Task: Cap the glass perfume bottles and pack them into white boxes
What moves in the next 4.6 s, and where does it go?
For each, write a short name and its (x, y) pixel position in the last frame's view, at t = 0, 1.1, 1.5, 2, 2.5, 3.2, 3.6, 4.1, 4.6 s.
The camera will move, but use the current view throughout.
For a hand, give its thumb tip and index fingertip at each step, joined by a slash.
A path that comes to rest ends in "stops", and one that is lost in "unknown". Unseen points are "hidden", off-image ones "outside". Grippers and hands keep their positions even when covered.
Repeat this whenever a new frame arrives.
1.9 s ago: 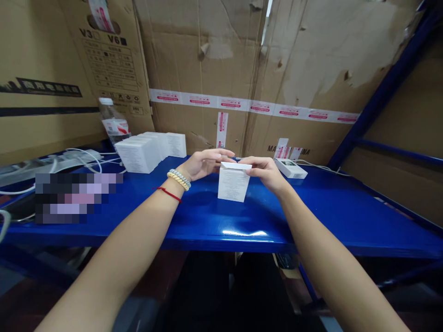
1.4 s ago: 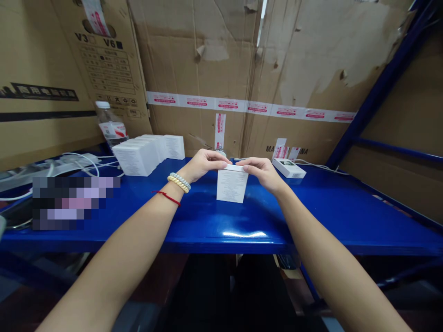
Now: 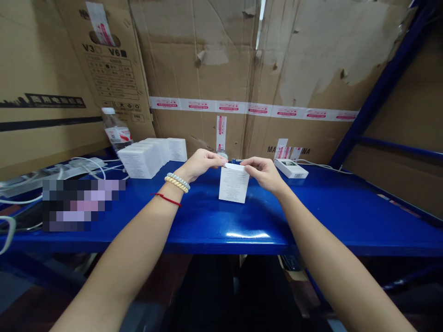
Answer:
left hand: (228, 163)/(228, 164) (229, 163)/(228, 165) (228, 166)/(221, 170) (226, 171)/(218, 172) (226, 171)/(219, 171) (226, 165)/(225, 170) (227, 166)/(221, 171) stops
right hand: (243, 168)/(240, 167) (244, 166)/(239, 167) (243, 167)/(238, 167) (241, 176)/(238, 170) (242, 173)/(238, 170) (242, 166)/(238, 172) (242, 166)/(238, 171) (243, 175)/(238, 171) (242, 179)/(238, 172)

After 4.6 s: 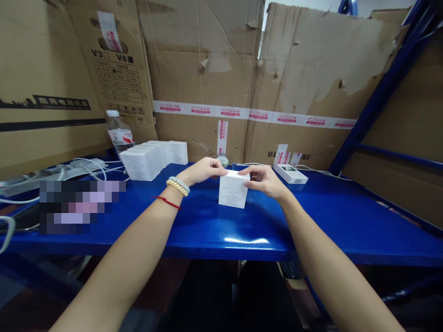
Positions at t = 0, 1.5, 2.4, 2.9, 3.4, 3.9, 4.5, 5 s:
white perfume box: (233, 190) (224, 170) (180, 156) (178, 156) stops
white perfume box with dark picture: (291, 174) (291, 174) (291, 174) (291, 174) (291, 174) (291, 174) (287, 171) (260, 175)
left hand: (230, 173)/(221, 174) (227, 180)/(231, 161) (190, 164)/(185, 147) (186, 163)/(180, 146) (186, 161)/(181, 145) (186, 161)/(182, 144) (202, 156)/(192, 143) (219, 170)/(211, 157)
right hand: (243, 184)/(238, 176) (237, 202)/(238, 184) (238, 199)/(236, 186) (238, 199)/(237, 187) (238, 199)/(237, 186) (241, 191)/(239, 183) (282, 178)/(296, 175) (263, 184)/(272, 170)

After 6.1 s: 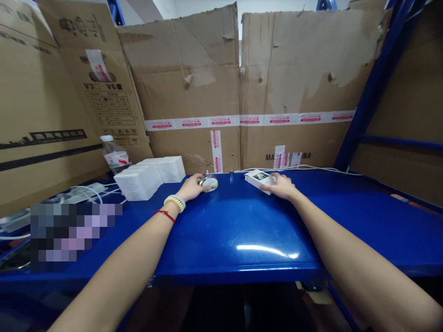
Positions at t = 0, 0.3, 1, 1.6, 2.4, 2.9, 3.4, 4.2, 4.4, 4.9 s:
white perfume box with dark picture: (261, 181) (261, 182) (260, 181) (261, 181) (261, 179) (262, 179) (252, 185) (245, 191) stops
round glass perfume bottle: (209, 184) (207, 184) (207, 184) (207, 183) (217, 172) stops
left hand: (209, 189)/(205, 178) (211, 188)/(205, 180) (207, 186)/(200, 182) (206, 185)/(200, 182) (215, 174)/(211, 171) (216, 178)/(208, 168) (214, 193)/(210, 189) stops
right hand: (260, 186)/(270, 175) (261, 183)/(271, 173) (262, 189)/(269, 176) (262, 187)/(271, 175) (261, 188)/(270, 176) (261, 189)/(270, 175) (257, 194)/(261, 174) (258, 201)/(255, 180) (259, 202)/(252, 181) (255, 200)/(256, 177)

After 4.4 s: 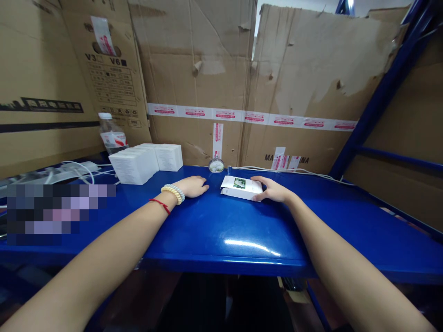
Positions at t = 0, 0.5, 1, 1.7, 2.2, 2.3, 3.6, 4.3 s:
left hand: (210, 186)/(206, 182) (209, 186)/(206, 182) (209, 186)/(207, 183) (210, 186)/(207, 181) (218, 186)/(219, 174) (219, 183)/(220, 179) (236, 175)/(238, 169) (238, 179)/(244, 171)
right hand: (254, 199)/(250, 178) (250, 197)/(253, 175) (250, 194)/(254, 175) (249, 193)/(250, 176) (249, 184)/(247, 179) (249, 183)/(246, 181) (240, 197)/(239, 170) (242, 200)/(237, 173)

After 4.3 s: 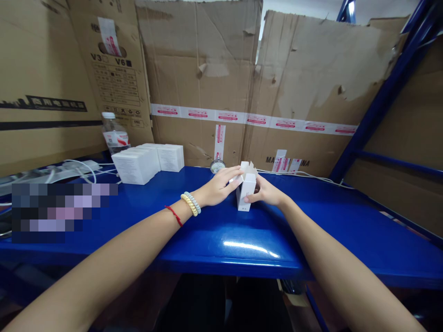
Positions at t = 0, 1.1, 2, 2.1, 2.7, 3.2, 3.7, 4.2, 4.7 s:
left hand: (241, 181)/(246, 173) (243, 191)/(241, 179) (245, 190)/(237, 181) (245, 190)/(237, 182) (244, 190)/(240, 181) (245, 187)/(244, 180) (241, 183)/(242, 175) (240, 186)/(238, 173) (240, 183)/(237, 176)

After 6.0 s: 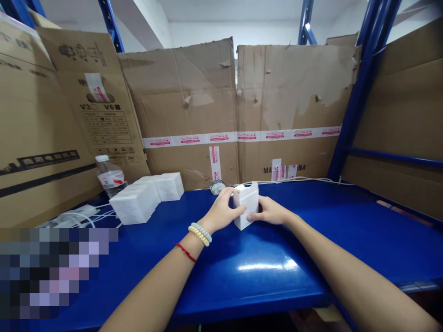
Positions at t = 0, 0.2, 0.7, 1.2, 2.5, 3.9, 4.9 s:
white perfume box with dark picture: (246, 206) (246, 206) (201, 203) (197, 201) (183, 198) stops
round glass perfume bottle: (217, 187) (217, 187) (217, 187) (217, 187) (217, 187) (218, 187) (227, 211)
left hand: (244, 206)/(241, 195) (243, 208)/(241, 193) (198, 200)/(200, 188) (190, 200)/(195, 188) (179, 193)/(177, 183) (221, 192)/(213, 180) (225, 217)/(224, 208)
right hand: (248, 219)/(242, 201) (246, 219)/(242, 203) (238, 214)/(234, 206) (232, 193)/(229, 186) (232, 204)/(232, 199) (249, 196)/(251, 195) (235, 202)/(235, 202)

